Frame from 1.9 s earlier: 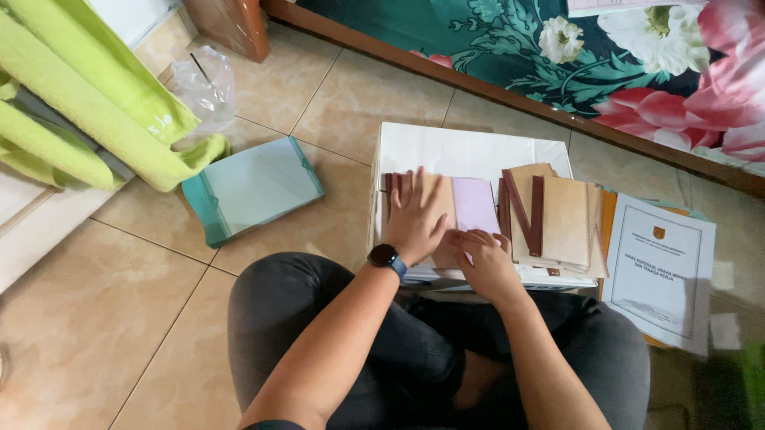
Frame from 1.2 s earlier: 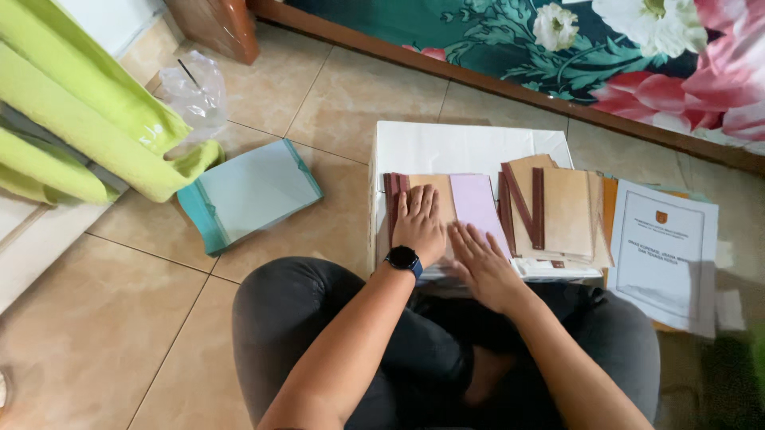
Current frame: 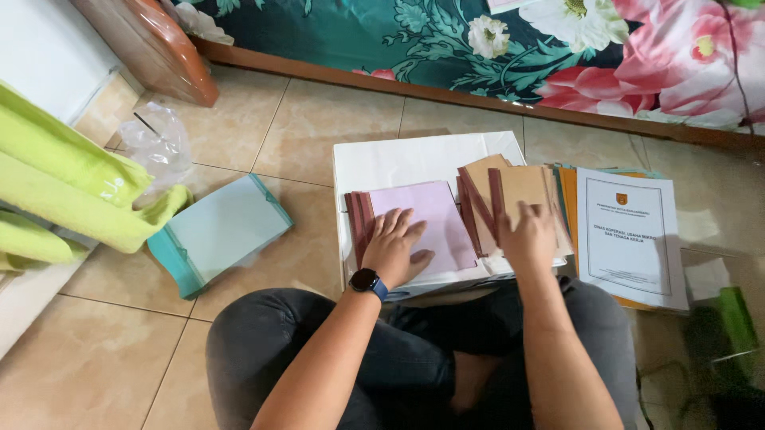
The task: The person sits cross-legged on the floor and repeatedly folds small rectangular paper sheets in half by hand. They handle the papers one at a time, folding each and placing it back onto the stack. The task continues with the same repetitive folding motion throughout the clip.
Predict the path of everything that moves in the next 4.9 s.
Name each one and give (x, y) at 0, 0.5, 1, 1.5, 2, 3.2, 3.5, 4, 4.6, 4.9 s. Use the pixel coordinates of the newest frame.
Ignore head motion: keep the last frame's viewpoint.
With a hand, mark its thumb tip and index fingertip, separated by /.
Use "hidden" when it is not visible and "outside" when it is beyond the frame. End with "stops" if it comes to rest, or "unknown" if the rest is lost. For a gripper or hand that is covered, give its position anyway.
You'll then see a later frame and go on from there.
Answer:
tan and lilac paper sheet: (424, 225) (420, 224) (387, 230) (399, 231) (397, 229) (403, 219) (510, 200) (523, 214) stops
tan and lilac paper sheet: hidden hidden (387, 239) (387, 239) (387, 239) (387, 239) (387, 239) (408, 224) (359, 235) (380, 233)
left hand: (430, 256)/(424, 223) (426, 261)/(416, 223) (385, 216)/(380, 185) (405, 234)/(399, 206) (402, 236)/(398, 206) (422, 229)/(403, 192) (429, 246)/(414, 211) (427, 247)/(418, 218) (393, 216)/(376, 186) (397, 232)/(401, 205)
right hand: (502, 220)/(523, 206) (448, 244)/(465, 226) (417, 258)/(415, 252) (405, 215)/(398, 189) (424, 261)/(428, 254) (421, 244)/(430, 226) (522, 216)/(533, 206) (458, 243)/(466, 228) (413, 260)/(402, 246) (405, 232)/(400, 203)

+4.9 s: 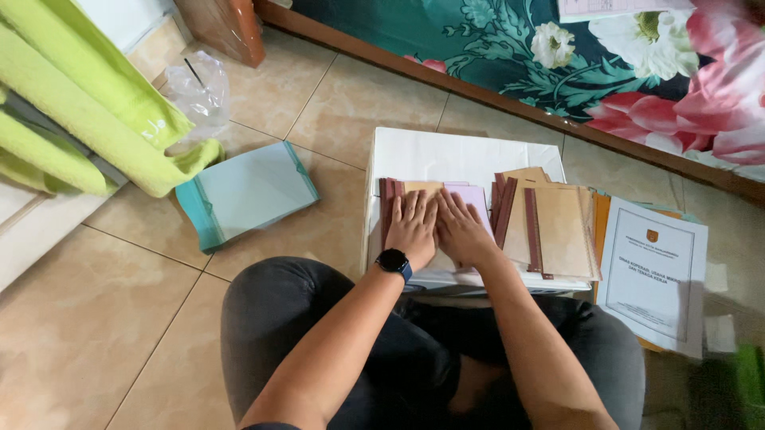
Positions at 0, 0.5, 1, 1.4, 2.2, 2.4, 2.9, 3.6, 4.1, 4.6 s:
tan and lilac paper sheet: (430, 223) (431, 226) (439, 222) (528, 199) (529, 216) (529, 216) (529, 216) (529, 216) (529, 216) hidden
tan and lilac paper sheet: (473, 203) (473, 203) (473, 203) (473, 203) (464, 222) (444, 218) (428, 224) (433, 223) (482, 209) (536, 226)
tan and lilac paper sheet: hidden hidden hidden hidden hidden (481, 209) (481, 209) (481, 209) (481, 209) (500, 221)
left hand: (429, 226)/(437, 200) (433, 226)/(431, 196) (433, 224)/(438, 189) (466, 233)/(462, 196) (460, 249)/(453, 216) (441, 212)/(441, 200) (435, 230)/(436, 203) (432, 231)/(434, 201) (460, 226)/(462, 192) (459, 250)/(452, 216)
right hand: (436, 228)/(435, 198) (452, 288)/(453, 260) (454, 224)/(452, 226) (545, 222)/(544, 222) (484, 228)/(485, 219) (474, 233)/(455, 236) (444, 237)/(436, 211) (455, 264)/(459, 243) (502, 229)/(500, 226) (494, 235)/(513, 230)

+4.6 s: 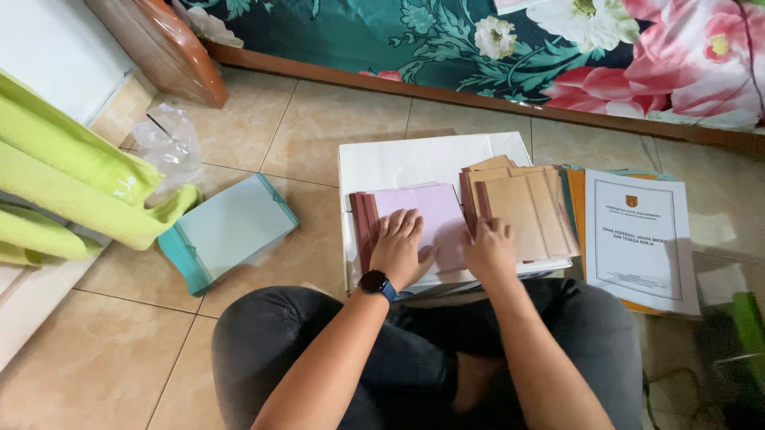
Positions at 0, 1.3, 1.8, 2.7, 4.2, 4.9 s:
tan and lilac paper sheet: (428, 223) (416, 223) (409, 227) (424, 225) (404, 235) (516, 198)
left hand: (432, 251)/(421, 220) (420, 232)/(420, 227) (418, 234)/(418, 229) (421, 234)/(420, 229) (405, 232)/(399, 205) (437, 244)/(424, 209)
right hand: (464, 231)/(483, 223) (458, 230)/(459, 231) (462, 235)/(455, 223) (457, 240)/(466, 229) (432, 299)/(429, 266) (532, 218)/(540, 211)

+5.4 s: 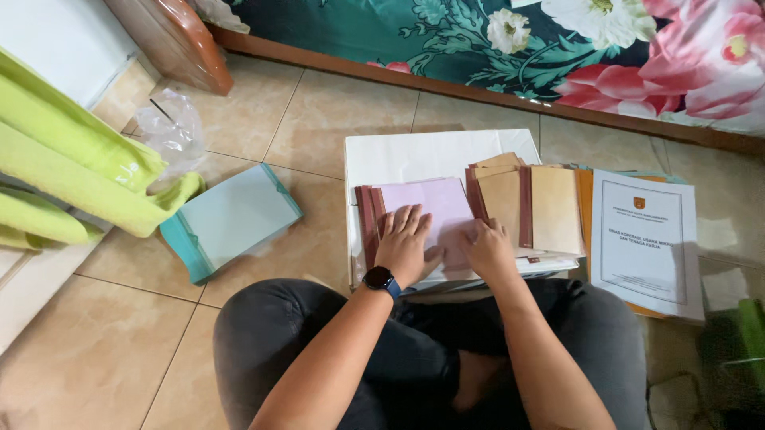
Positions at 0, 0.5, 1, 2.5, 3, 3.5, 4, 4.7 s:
tan and lilac paper sheet: (435, 222) (430, 218) (414, 225) (389, 238) (470, 186) (503, 205) stops
tan and lilac paper sheet: hidden hidden hidden (433, 221) (433, 221) (437, 220) (414, 221) (409, 223)
left hand: (439, 250)/(430, 215) (437, 252)/(429, 221) (437, 249)/(428, 219) (410, 230)/(409, 203) (444, 230)/(430, 192) (442, 251)/(433, 215) (418, 216)/(418, 212) (411, 230)/(412, 203)
right hand: (460, 234)/(474, 228) (468, 229)/(477, 213) (462, 230)/(463, 227) (434, 264)/(440, 248) (499, 214)/(503, 208) (474, 230)/(492, 217) (452, 229)/(428, 236) (417, 215)/(412, 185)

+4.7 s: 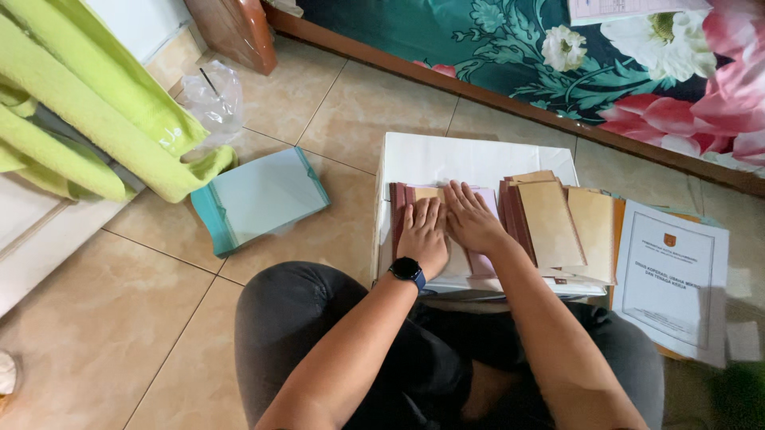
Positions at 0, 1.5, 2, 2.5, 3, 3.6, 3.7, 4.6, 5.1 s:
tan and lilac paper sheet: (443, 227) (582, 231) (582, 231) (582, 231) (582, 231) (582, 231) (582, 231) hidden hidden
tan and lilac paper sheet: (484, 203) (484, 203) (454, 227) (438, 226) (440, 231) (440, 214) (446, 207) (559, 228) (559, 228)
tan and lilac paper sheet: hidden hidden (488, 212) (488, 212) (488, 212) (488, 212) (488, 212) (463, 226) (472, 226)
left hand: (441, 235)/(445, 208) (474, 259)/(465, 222) (461, 228)/(458, 218) (439, 235)/(446, 206) (442, 233)/(441, 204) (488, 251)/(498, 241) (516, 259)/(516, 252) (464, 246)/(467, 243) (462, 253)/(463, 242)
right hand: (449, 220)/(446, 190) (547, 235)/(565, 227) (485, 232)/(478, 234) (451, 238)/(446, 224) (465, 296)/(458, 259) (458, 249)/(458, 240) (457, 249)/(457, 240) (510, 237)/(527, 225) (501, 231)/(497, 226)

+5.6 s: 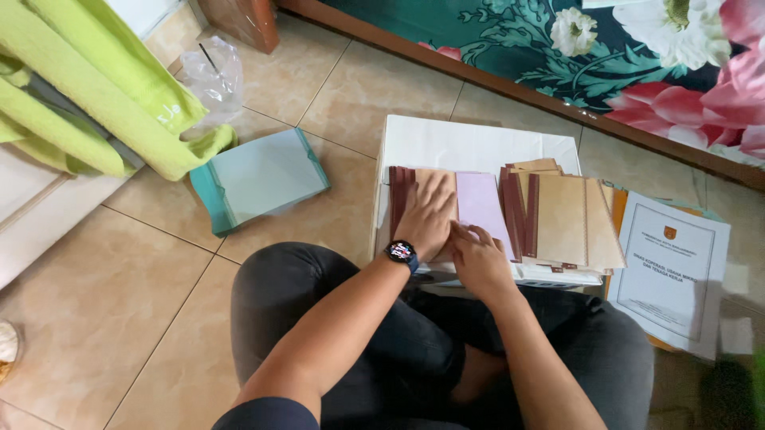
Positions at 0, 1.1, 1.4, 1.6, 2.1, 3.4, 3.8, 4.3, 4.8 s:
tan and lilac paper sheet: (435, 211) (441, 209) (505, 200) (582, 220) (584, 220) (584, 220) (584, 220) hidden hidden
tan and lilac paper sheet: (480, 204) (480, 204) (480, 204) (480, 204) (484, 212) (446, 218) (448, 203) (593, 224) (593, 224)
left hand: (450, 212)/(453, 191) (444, 214)/(459, 176) (472, 225)/(466, 186) (476, 250)/(471, 214) (472, 253)/(467, 212) (448, 223)/(447, 192) (457, 216)/(470, 177) (485, 262)/(470, 215) (484, 261)/(469, 216)
right hand: (453, 251)/(452, 240) (455, 225)/(464, 213) (521, 221)/(526, 221) (592, 237)/(609, 232) (498, 231)/(507, 220) (466, 273)/(467, 253) (471, 222)/(470, 218) (610, 231)/(639, 228) (499, 230)/(503, 229)

